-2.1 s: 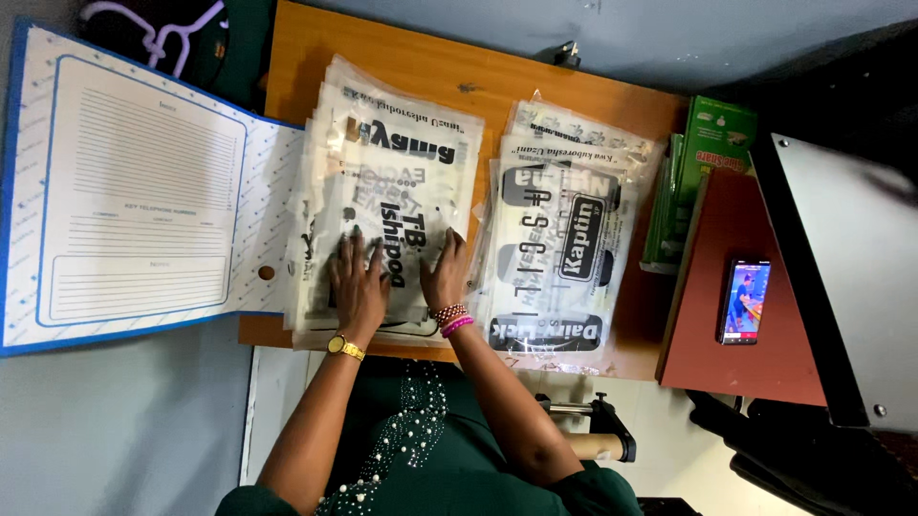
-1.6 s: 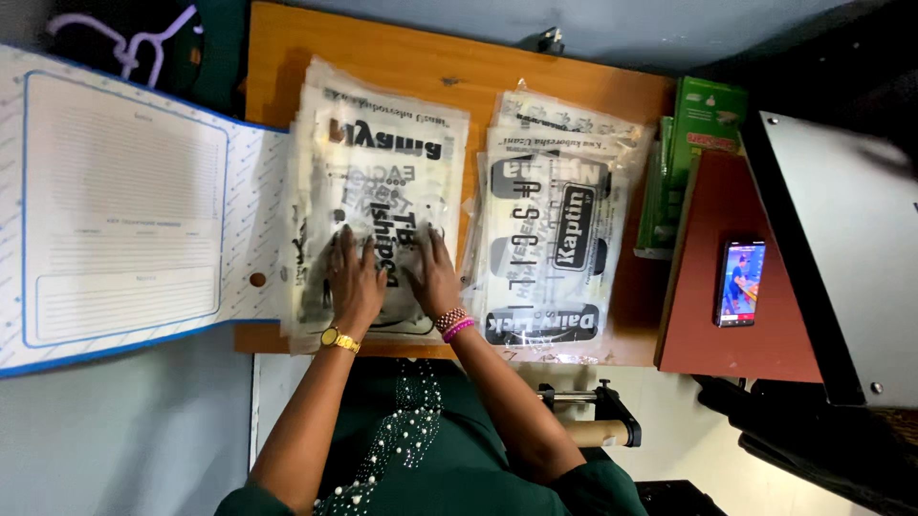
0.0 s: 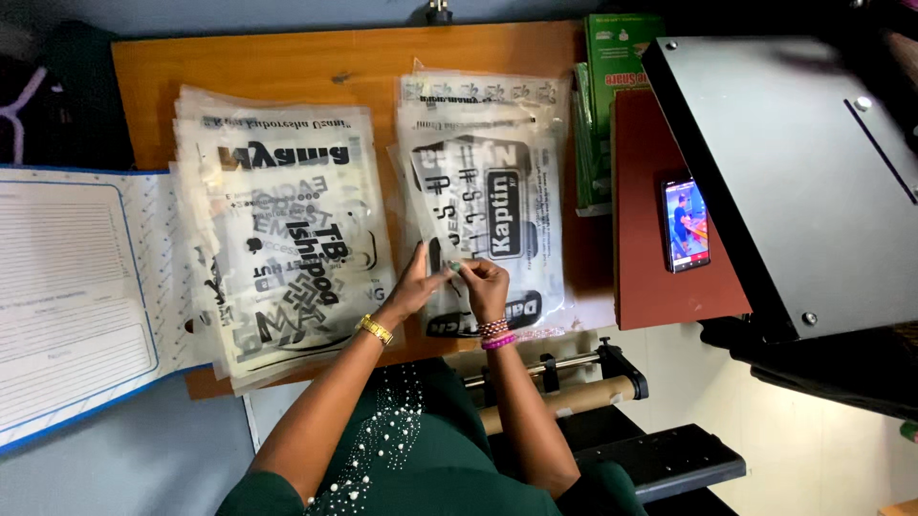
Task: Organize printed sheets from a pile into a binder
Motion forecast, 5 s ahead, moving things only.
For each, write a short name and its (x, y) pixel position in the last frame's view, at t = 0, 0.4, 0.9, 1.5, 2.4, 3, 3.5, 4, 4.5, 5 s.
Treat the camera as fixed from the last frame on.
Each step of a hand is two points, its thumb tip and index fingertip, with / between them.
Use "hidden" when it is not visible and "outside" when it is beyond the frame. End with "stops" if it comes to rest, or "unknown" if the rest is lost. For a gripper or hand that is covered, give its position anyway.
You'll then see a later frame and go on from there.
bunch of Kaptin / ASCILI / Nyama printed sheets: (485, 222) (487, 231) (484, 230) (459, 227) (432, 238) (427, 237) (415, 242) (382, 230) (302, 246) (293, 246)
left hand: (457, 264)/(435, 234) (410, 260)/(415, 241) (421, 258)/(426, 250) (386, 255)/(388, 243) (381, 279)/(379, 256) (375, 272)/(373, 257) (382, 283)/(369, 263) (341, 291)/(331, 264) (247, 290)/(212, 256) (257, 297)/(227, 264)
right hand: (451, 262)/(457, 266) (520, 260)/(534, 237) (435, 279)/(448, 242) (492, 268)/(479, 235) (519, 253)/(536, 220) (536, 253)/(530, 237) (414, 281)/(427, 250) (449, 262)/(458, 240) (389, 261)/(387, 227) (382, 266)/(383, 240)

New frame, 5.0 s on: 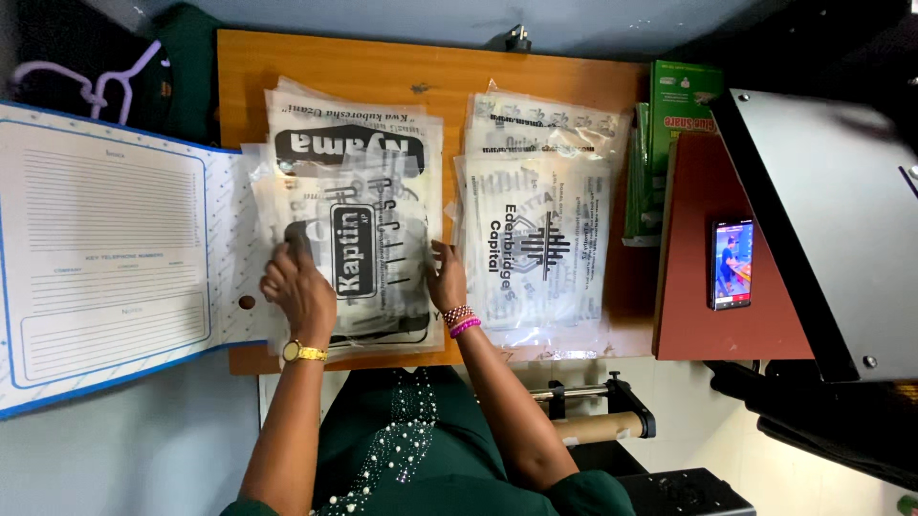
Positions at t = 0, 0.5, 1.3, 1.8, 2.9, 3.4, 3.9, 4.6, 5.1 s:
bunch of Edenbridge Capital printed sheets: (534, 244) (534, 244) (532, 246) (539, 251) (546, 243) (569, 241) (544, 247) (578, 252) (542, 251)
left hand: (315, 280)/(296, 244) (343, 286)/(330, 249) (443, 297)/(444, 267) (473, 283)/(462, 248) (510, 294)/(529, 277) (470, 265)/(466, 242) (477, 261)/(477, 245) (470, 264)/(473, 257) (472, 261)/(473, 257)
right hand: (428, 267)/(432, 242) (424, 271)/(433, 241) (523, 275)/(527, 262) (533, 281)/(535, 291) (520, 261)/(538, 245) (591, 263)/(582, 237) (484, 270)/(500, 249) (607, 281)/(615, 260) (515, 284)/(507, 266)

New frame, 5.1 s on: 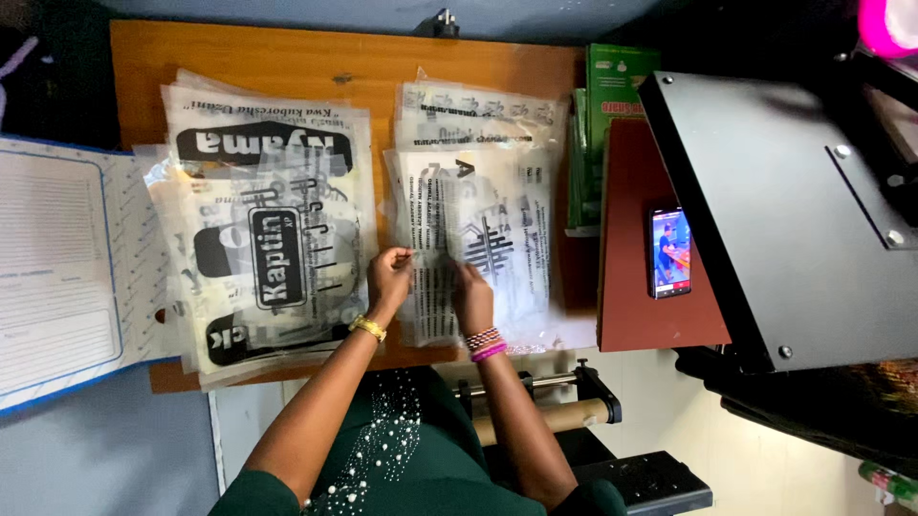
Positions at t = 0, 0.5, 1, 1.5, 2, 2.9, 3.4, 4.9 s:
bunch of Edenbridge Capital printed sheets: (480, 247) (547, 236) (482, 240) (493, 241) (496, 243) (540, 281) (517, 369) (176, 339)
left hand: (411, 259)/(412, 255) (415, 262)/(418, 255) (427, 262)/(436, 251) (420, 275)/(424, 256) (442, 276)/(456, 257) (474, 313)/(491, 297) (447, 354)/(457, 321) (207, 270)/(157, 269)
right hand: (459, 280)/(449, 262) (585, 266)/(576, 241) (440, 269)/(439, 245) (503, 269)/(502, 246) (505, 277)/(500, 244) (476, 289)/(491, 266) (504, 294)/(510, 276) (361, 327)/(373, 334)

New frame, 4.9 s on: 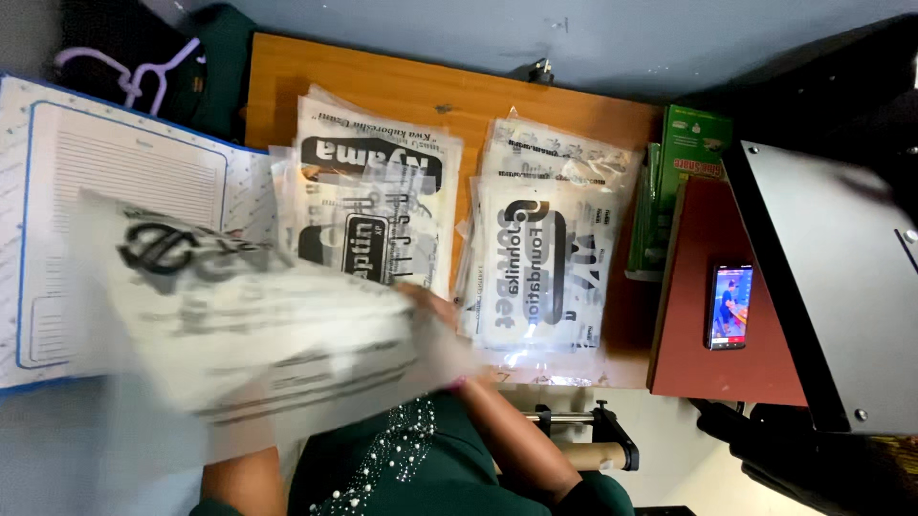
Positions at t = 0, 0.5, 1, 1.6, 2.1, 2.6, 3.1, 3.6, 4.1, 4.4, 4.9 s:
bunch of Edenbridge Capital printed sheets: (265, 322) (363, 259) (373, 251) stops
bunch of Johnika Foundation printed sheets: (531, 265) (531, 265) (531, 265) (531, 265) (531, 265) (531, 265) (531, 265) (549, 276) (556, 273) (563, 274) (570, 274)
left hand: (306, 263)/(266, 255) (305, 260)/(283, 221) (331, 295)/(333, 256) (323, 300)/(295, 256) (338, 324)/(299, 284) (362, 317)/(329, 278) (456, 321)/(449, 278) (503, 303)/(489, 270) (512, 302)/(509, 268) (510, 289)/(495, 254) (500, 281)/(497, 266)
right hand: (420, 336)/(429, 345) (399, 321)/(395, 325) (365, 358)/(353, 368) (407, 267)/(447, 239) (390, 286)/(431, 252) (401, 290)/(430, 258) (479, 297)/(527, 278) (525, 299)/(521, 298) (531, 301)/(532, 302) (538, 301)/(538, 304) (565, 309)/(561, 306)

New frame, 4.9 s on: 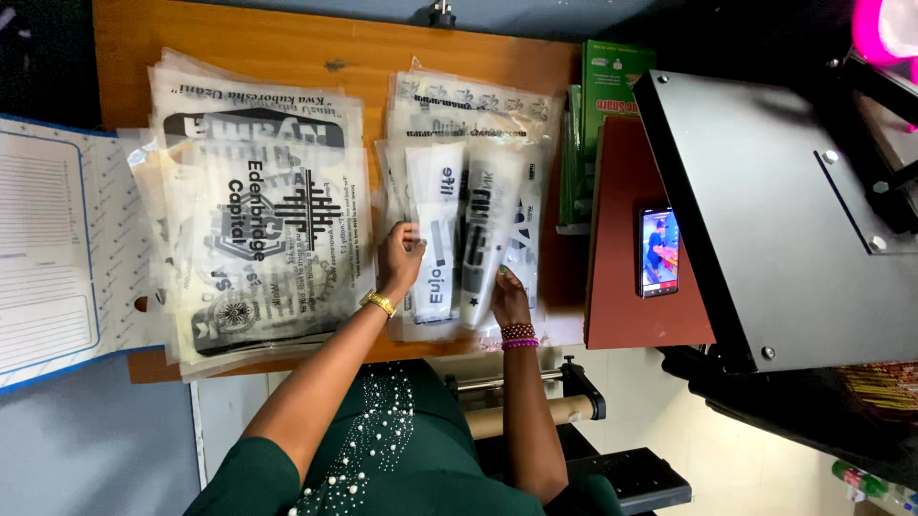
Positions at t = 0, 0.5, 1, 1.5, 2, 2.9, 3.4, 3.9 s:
bunch of Johnika Foundation printed sheets: (485, 229) (516, 236) (471, 233) (523, 360) (505, 383) (267, 237) (286, 219) (276, 234)
left hand: (424, 245)/(420, 229) (424, 244)/(421, 230) (440, 239)/(437, 223) (465, 325)/(479, 314) (441, 351)/(457, 323) (217, 277)/(204, 261) (203, 244)/(153, 216) (242, 247)/(217, 224)
right hand: (497, 267)/(492, 264) (549, 284)/(550, 293) (471, 283)/(464, 261) (511, 288)/(523, 269) (516, 302)/(518, 288) (335, 262)/(341, 261) (345, 267)/(370, 216) (332, 286)/(352, 223)

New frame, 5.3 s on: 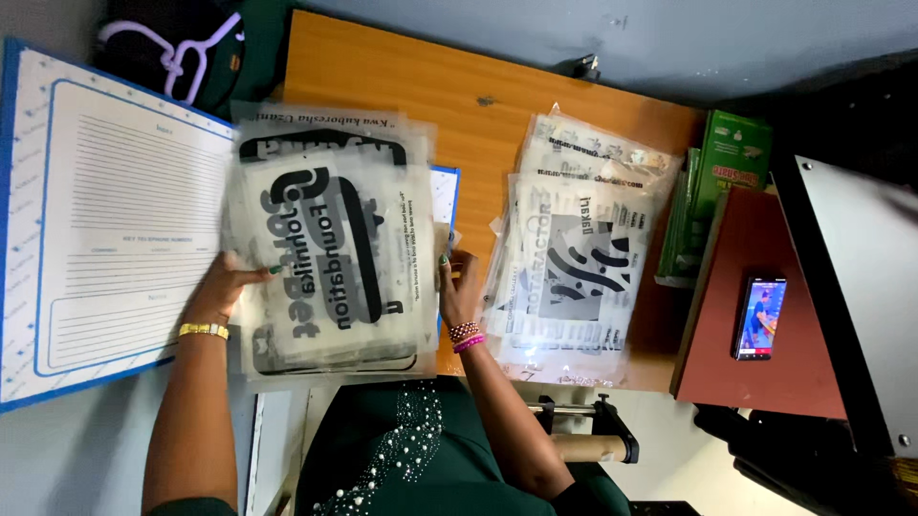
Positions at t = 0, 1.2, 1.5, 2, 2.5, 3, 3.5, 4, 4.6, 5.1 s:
stack of translucent printed sheets (TB Ishipoa / Nyama): (337, 241) (333, 234) (336, 231) (333, 237) (332, 229) (371, 229) (384, 231) stops
bunch of Johnika Foundation printed sheets: (318, 255) (308, 243) (320, 241) (317, 241) (330, 237) (369, 241) (377, 245) stops
Dakari printed sheet with striped graphic: (581, 264) (581, 264) (581, 264) (581, 264) (581, 264) (581, 264) (581, 264) (581, 264) (587, 265) (604, 265)
left hand: (276, 271)/(267, 237) (301, 246)/(255, 212) (311, 254)/(271, 215) (303, 249)/(265, 205) (314, 257)/(263, 212) (338, 264)/(304, 217) (335, 263)/(305, 221) (409, 288)/(392, 249) (518, 307)/(513, 271) (533, 315)/(542, 286)
right hand: (442, 254)/(449, 254) (373, 258)/(400, 231) (384, 271)/(410, 250) (380, 264)/(412, 236) (406, 261)/(423, 253) (431, 267)/(454, 258) (434, 272)/(466, 258) (496, 282)/(526, 267) (533, 294)/(554, 281) (587, 306)/(605, 296)

